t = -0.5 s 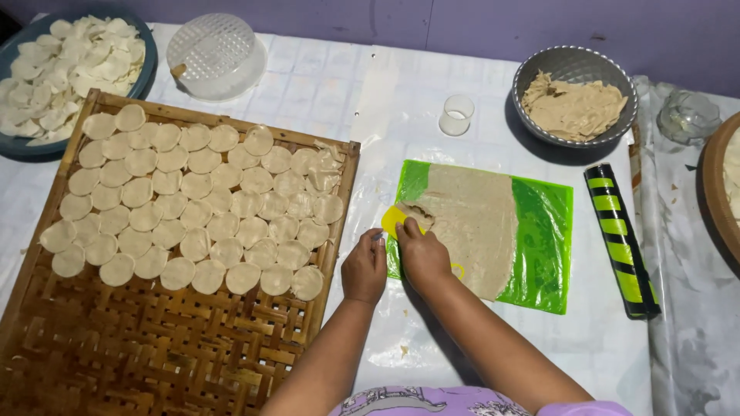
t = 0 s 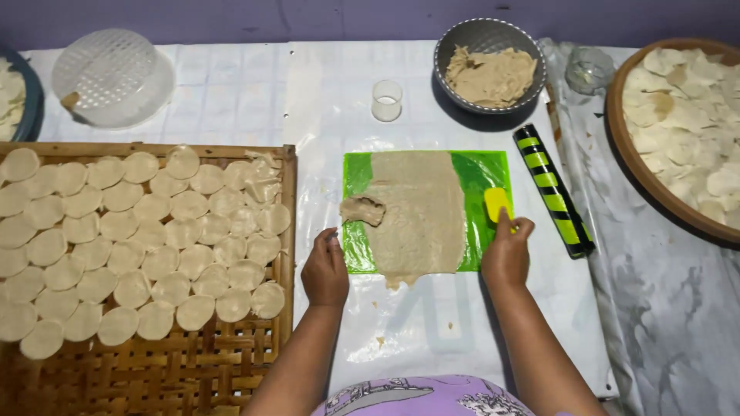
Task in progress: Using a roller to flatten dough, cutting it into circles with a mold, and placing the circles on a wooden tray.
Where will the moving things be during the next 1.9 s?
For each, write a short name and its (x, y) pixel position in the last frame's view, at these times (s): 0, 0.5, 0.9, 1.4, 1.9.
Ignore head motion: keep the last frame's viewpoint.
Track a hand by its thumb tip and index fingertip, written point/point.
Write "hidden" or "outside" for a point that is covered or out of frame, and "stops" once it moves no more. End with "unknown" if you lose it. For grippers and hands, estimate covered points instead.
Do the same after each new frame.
yellow plastic spatula: (502, 215) (538, 252) stops
green and black striped roller: (554, 191) (540, 174) (508, 193) (424, 211) (409, 205)
left hand: (333, 242)/(334, 231) (330, 244)/(334, 233) (291, 271)/(302, 214) (309, 219)/(297, 187) (351, 187)/(336, 163)
right hand: (503, 245)/(506, 210) (546, 210)/(565, 190) (521, 223)/(524, 191) (438, 232)/(427, 200) (395, 216)/(408, 184)

